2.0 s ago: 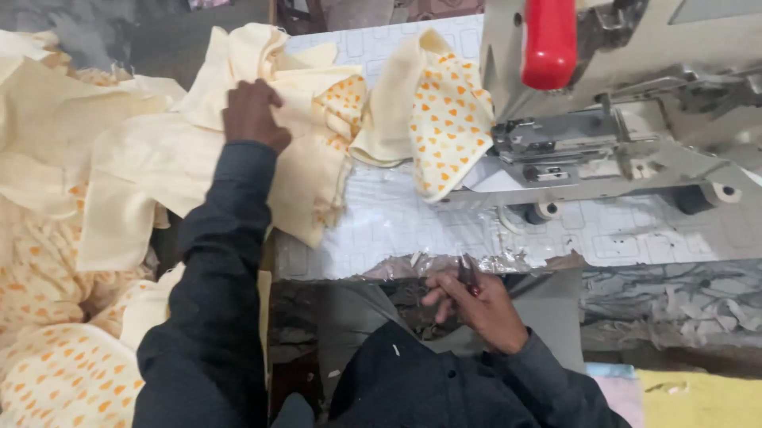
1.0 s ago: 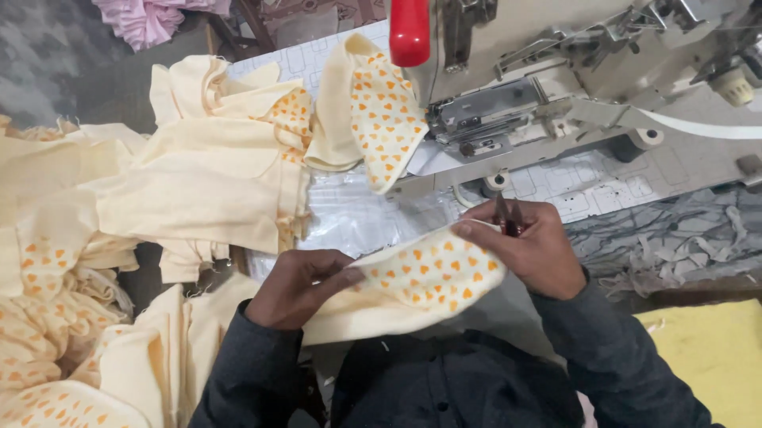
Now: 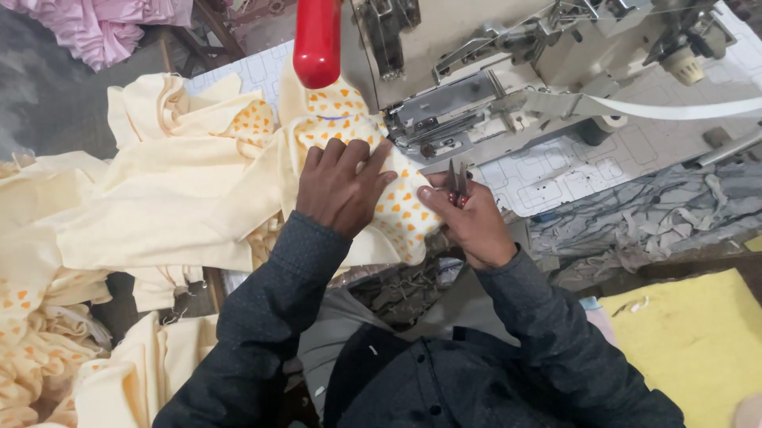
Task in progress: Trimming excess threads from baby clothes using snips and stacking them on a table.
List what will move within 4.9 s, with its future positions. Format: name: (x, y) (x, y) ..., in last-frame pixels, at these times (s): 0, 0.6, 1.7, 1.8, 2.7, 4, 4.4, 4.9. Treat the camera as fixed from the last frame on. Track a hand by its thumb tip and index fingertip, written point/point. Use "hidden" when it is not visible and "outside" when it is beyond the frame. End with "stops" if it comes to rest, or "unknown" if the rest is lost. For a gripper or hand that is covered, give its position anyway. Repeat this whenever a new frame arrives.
red-handled thread snips: (457, 187) (452, 172) (431, 222) (436, 219) (457, 183) (368, 264) (335, 264) (324, 256)
cream baby garment with orange hearts: (321, 105) (321, 105) (321, 105) (321, 105) (321, 105) (254, 249) (253, 242) (247, 244)
cream baby garment with orange hearts: (375, 204) (370, 194) (361, 166) (364, 169) (363, 199) (383, 180) stops
left hand: (394, 172)/(388, 145) (383, 132)/(377, 113) (401, 217)/(418, 147) (408, 220)/(416, 144) (286, 185)/(261, 191) (318, 241)/(310, 235) (305, 243)/(304, 237) (300, 245)/(302, 244)
right hand: (423, 193)/(427, 188) (414, 175)/(415, 178) (406, 216)/(406, 224) (415, 208)/(419, 215) (414, 190)/(420, 179) (369, 261)/(351, 239) (339, 254)/(327, 268) (324, 245)/(315, 256)

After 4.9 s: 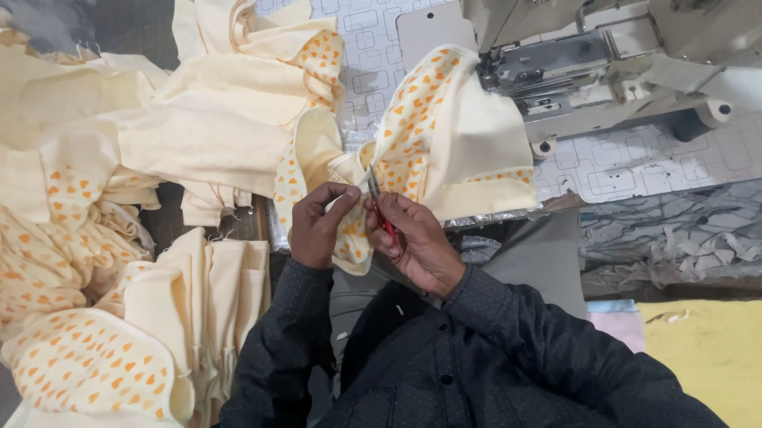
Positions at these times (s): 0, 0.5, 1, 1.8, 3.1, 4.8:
red-handled thread snips: (380, 207) (378, 206) (377, 189) (396, 200) (287, 207) outside
cream baby garment with orange hearts: (319, 176) (318, 172) (315, 176) (310, 183) (323, 248) outside
left hand: (355, 192)/(356, 192) (366, 192)/(362, 193) (365, 198)/(359, 193) (357, 203)/(348, 189) (402, 321)/(397, 318) outside
right hand: (384, 196)/(371, 205) (377, 199)/(374, 205) (379, 200)/(381, 206) (380, 212)/(380, 187) (306, 238)/(285, 207) (12, 340)/outside

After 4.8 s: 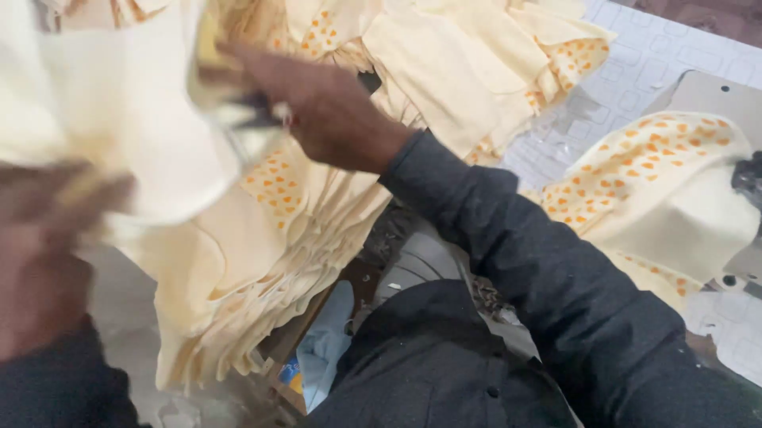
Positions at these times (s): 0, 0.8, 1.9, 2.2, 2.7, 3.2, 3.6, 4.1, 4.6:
red-handled thread snips: (256, 111) (720, 370) outside (737, 275) (718, 284) (718, 286) (742, 290) (660, 268) (727, 269)
cream baby garment with orange hearts: (137, 113) (447, 151) stops
cream baby garment with orange hearts: (649, 202) (618, 209) (597, 227) (594, 228) (588, 219) (578, 205) (599, 196) (609, 179) (624, 179)
left hand: (104, 272)/(157, 216) (554, 253)/(592, 217) (521, 301)/(505, 304) (458, 282)/(472, 284) unknown
right hand: (287, 108)/(245, 88) (738, 368)/(709, 356) (744, 262)/(716, 251) (685, 247)/(711, 249) (673, 260)/(695, 242) (675, 263)/(691, 242) (693, 268)/(709, 245) (643, 241)/(639, 229) (691, 240)/(698, 241)

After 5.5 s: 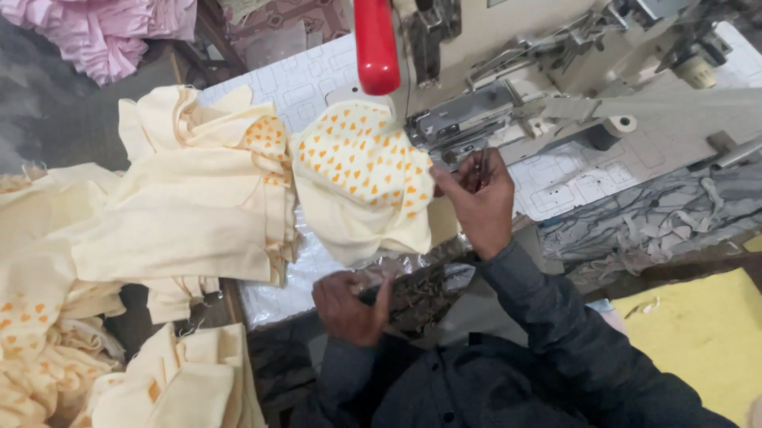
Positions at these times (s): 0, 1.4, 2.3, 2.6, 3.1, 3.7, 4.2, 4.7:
red-handled thread snips: (476, 178) (432, 236) (475, 194) (490, 196) (477, 194) (506, 199) (483, 184) (440, 230)
cream baby garment with orange hearts: (361, 181) (367, 226) (393, 223) (382, 212) (385, 206) (374, 201) (334, 188) (349, 172)
left hand: (393, 277)/(360, 281) (400, 186)/(416, 164) (357, 143)/(364, 127) (331, 140)/(290, 116) (369, 219)/(408, 212) (393, 205)/(384, 210) (279, 179)/(269, 182) (418, 196)/(434, 167)
right hand: (430, 170)/(460, 175) (400, 251)/(396, 245) (438, 204)/(442, 197) (446, 198)/(457, 183) (434, 210)/(452, 205) (462, 215)/(464, 203) (436, 187)/(449, 180) (401, 230)/(414, 244)

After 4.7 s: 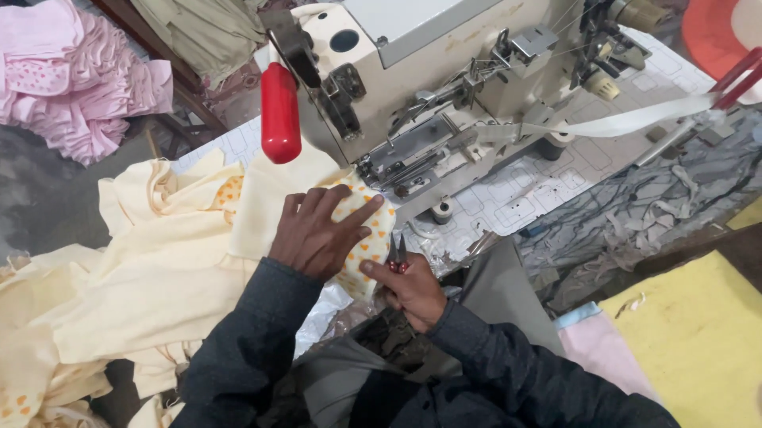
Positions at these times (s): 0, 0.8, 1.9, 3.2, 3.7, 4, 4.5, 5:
red-handled thread snips: (396, 256) (419, 210) (405, 298) (490, 259) (417, 223) (423, 221) (426, 213) (400, 263)
cream baby garment with orange hearts: (312, 214) (305, 214) (283, 171) stops
cream baby garment with orange hearts: (155, 285) (155, 285) (183, 278) (415, 334) (327, 253) (331, 247) (344, 243) (332, 241)
left hand: (368, 228)/(378, 200) (364, 244)/(348, 217) (199, 239)/(202, 220) (357, 333)/(363, 322) (316, 176)/(300, 164) (359, 214)/(357, 195) (356, 194)/(351, 177) (368, 226)/(374, 191)
right hand: (360, 261)/(375, 272) (377, 218)/(386, 223) (386, 308)/(380, 322) (445, 282)/(449, 280) (391, 230)/(392, 236) (396, 228)/(398, 232) (398, 221)/(397, 222) (368, 263)/(365, 265)

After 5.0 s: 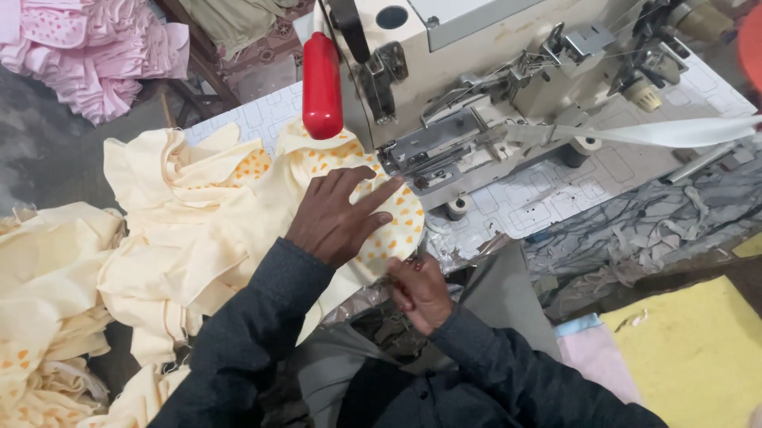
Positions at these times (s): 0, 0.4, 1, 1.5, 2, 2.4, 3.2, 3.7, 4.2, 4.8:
red-handled thread snips: (417, 256) (396, 261) (437, 227) (454, 208) (448, 218) (337, 281) (355, 290) (340, 306) (333, 305) (326, 287)
cream baby garment with orange hearts: (307, 140) (307, 140) (307, 140) (313, 117) (275, 238) (263, 252) (270, 249) (265, 250) stops
cream baby garment with orange hearts: (351, 226) (350, 216) (351, 232) (354, 223) (373, 221) (361, 218) (327, 234) stops
left hand: (390, 214)/(399, 179) (390, 233)/(405, 183) (393, 252)/(392, 184) (290, 138)/(333, 115) (318, 304)/(305, 285) (302, 291)/(312, 289) (310, 290)/(312, 281) (309, 291)/(305, 282) stops
right hand: (385, 253)/(381, 254) (360, 260)/(363, 272) (405, 222)/(399, 226) (421, 218)/(422, 199) (446, 226)/(456, 204) (340, 305)/(327, 272) (348, 274)/(331, 270) (339, 293)/(327, 302) (328, 287)/(317, 300) (322, 283)/(322, 293)

